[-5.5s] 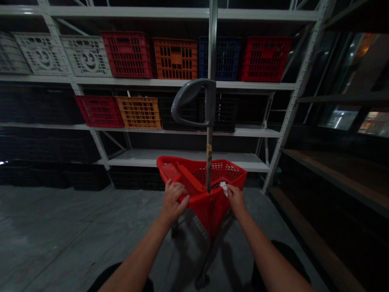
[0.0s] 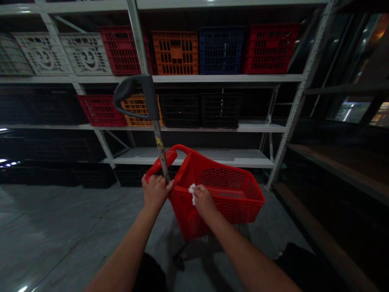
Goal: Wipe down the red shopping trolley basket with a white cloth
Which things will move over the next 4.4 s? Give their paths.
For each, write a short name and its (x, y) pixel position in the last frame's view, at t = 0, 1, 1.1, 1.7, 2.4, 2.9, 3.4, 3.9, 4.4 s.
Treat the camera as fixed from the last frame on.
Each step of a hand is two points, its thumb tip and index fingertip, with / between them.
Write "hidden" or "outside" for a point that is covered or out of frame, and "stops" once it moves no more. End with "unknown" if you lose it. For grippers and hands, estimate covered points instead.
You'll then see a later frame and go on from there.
white cloth: (193, 193) (197, 225) (196, 228) (227, 269) (210, 246) (208, 243) (206, 245) (204, 242) (206, 236)
left hand: (174, 182)/(168, 184) (201, 213)/(204, 212) (203, 218)/(203, 215) (228, 277)/(228, 260) (207, 237)/(208, 236) (205, 240)/(205, 222) (204, 236)/(200, 239) (196, 238)/(197, 224) (186, 228)/(205, 231)
right hand: (194, 193)/(189, 193) (201, 226)/(198, 222) (206, 222)/(203, 218) (206, 179)/(207, 182) (215, 202)/(213, 206) (214, 238)/(216, 233) (224, 236)/(215, 226) (219, 245)/(215, 227) (221, 226)/(211, 230)

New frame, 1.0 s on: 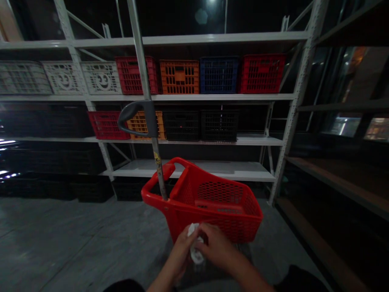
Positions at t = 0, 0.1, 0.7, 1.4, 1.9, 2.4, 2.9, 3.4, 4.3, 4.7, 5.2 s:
white cloth: (195, 243) (194, 247) outside (208, 269) (206, 264) (203, 267) (202, 262) (204, 256) (204, 277) (198, 280) (202, 281)
left hand: (199, 230)/(203, 229) (201, 236)/(202, 232) outside/(227, 287) (205, 258)/(206, 257) (202, 260)/(203, 240) (202, 257)/(198, 260) (193, 258)/(195, 242) (184, 247)/(203, 251) (198, 258)/(201, 257) (196, 263)/(188, 238) (200, 269)/(201, 273)
right hand: (199, 244)/(196, 240) (204, 240)/(201, 236) (205, 193)/(206, 196) (214, 218)/(211, 222) (213, 259)/(215, 253) (223, 256)/(213, 245) (217, 267)/(213, 246) (219, 245)/(209, 250) (220, 258)/(219, 241) (211, 277)/(209, 272) (209, 278)/(209, 278)

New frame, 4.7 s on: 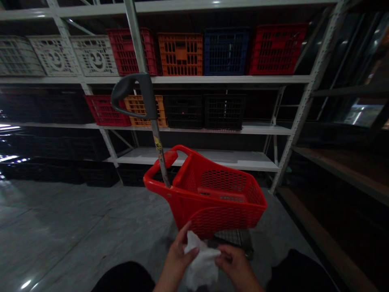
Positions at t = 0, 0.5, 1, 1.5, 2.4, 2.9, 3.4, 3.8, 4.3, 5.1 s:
red shopping trolley: (210, 195) (210, 195) (210, 195) (209, 195) (206, 192) (206, 189) (201, 190) (200, 186) (198, 186) (195, 193)
white cloth: (201, 261) (205, 262) (213, 237) (184, 196) (188, 195) (180, 190) (238, 203) (234, 203) (228, 204) (230, 227)
left hand: (199, 246)/(191, 222) (203, 252)/(205, 255) (205, 246)/(201, 252) (172, 181)/(168, 182) (168, 178)/(163, 179) (169, 177)/(164, 177) (164, 178)/(159, 169) (200, 190)/(197, 188) (198, 192)/(193, 189) (186, 193)/(180, 189)
right hand: (214, 259)/(211, 254) (212, 260)/(212, 260) (215, 228)/(209, 228) (189, 197)/(181, 188) (190, 197)/(182, 191) (179, 190)/(173, 189) (239, 205)/(234, 199) unknown

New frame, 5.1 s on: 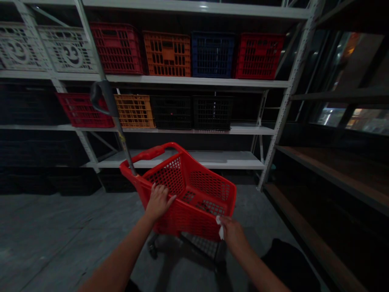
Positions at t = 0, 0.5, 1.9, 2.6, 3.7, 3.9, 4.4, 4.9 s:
red shopping trolley: (185, 195) (187, 191) hidden (190, 191) (191, 193) (191, 190) stops
white cloth: (220, 225) (214, 220) (205, 220) (199, 223) (208, 200) (201, 217) (197, 213) (194, 200)
left hand: (175, 196)/(170, 192) (186, 201)/(184, 196) unknown
right hand: (222, 220)/(214, 222) (221, 225)/(212, 221) (208, 227)/(198, 222) (203, 234)/(194, 226) (213, 204)/(205, 202) (204, 229)/(195, 226) (197, 221)/(192, 218) (199, 205)/(193, 200)

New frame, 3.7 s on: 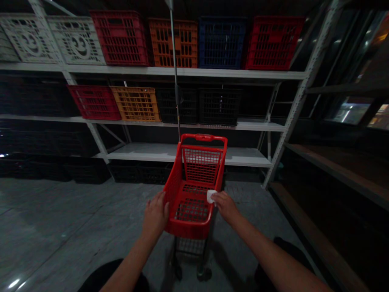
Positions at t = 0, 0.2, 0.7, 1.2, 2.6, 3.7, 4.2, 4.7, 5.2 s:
white cloth: (211, 195) (203, 212) (199, 208) (197, 195) (193, 202) (218, 178) (209, 181) (217, 176) (226, 175)
left hand: (169, 204)/(168, 194) (198, 216)/(200, 219) (192, 216)/(193, 220) (174, 219)/(175, 226) (175, 216)/(171, 224) (165, 209)/(162, 214) (187, 192)/(182, 195) (181, 192)/(176, 194) (173, 193)/(169, 194)
right hand: (216, 200)/(208, 197) (206, 224)/(198, 220) (199, 216)/(195, 212) (202, 200)/(195, 194) (195, 206)/(188, 205) (221, 182)/(216, 181) (212, 185)/(207, 185) (220, 183)/(215, 184) (229, 179)/(224, 181)

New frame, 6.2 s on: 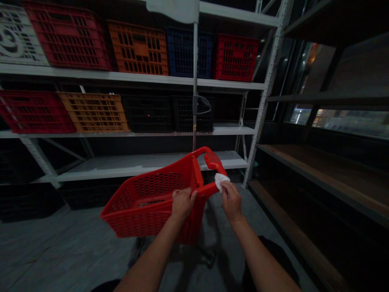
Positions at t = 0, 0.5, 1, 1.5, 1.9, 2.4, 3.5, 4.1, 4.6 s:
white cloth: (221, 181) (219, 180) (207, 190) (199, 200) (195, 195) (187, 187) (178, 186) (173, 194) (185, 190)
left hand: (196, 191)/(193, 196) (189, 195)/(186, 199) (177, 201)/(176, 205) (167, 203)/(167, 207) (166, 205)/(172, 203) (190, 212)/(178, 216) (168, 213)/(159, 218) (160, 214)/(154, 216) (157, 212)/(151, 214)
right hand: (223, 190)/(217, 184) (225, 185)/(217, 181) (213, 189)/(207, 194) (204, 196)/(198, 197) (199, 191)/(193, 193) (188, 184)/(186, 188) (181, 181)/(180, 185) (178, 197)/(170, 197) (189, 198)/(182, 194)

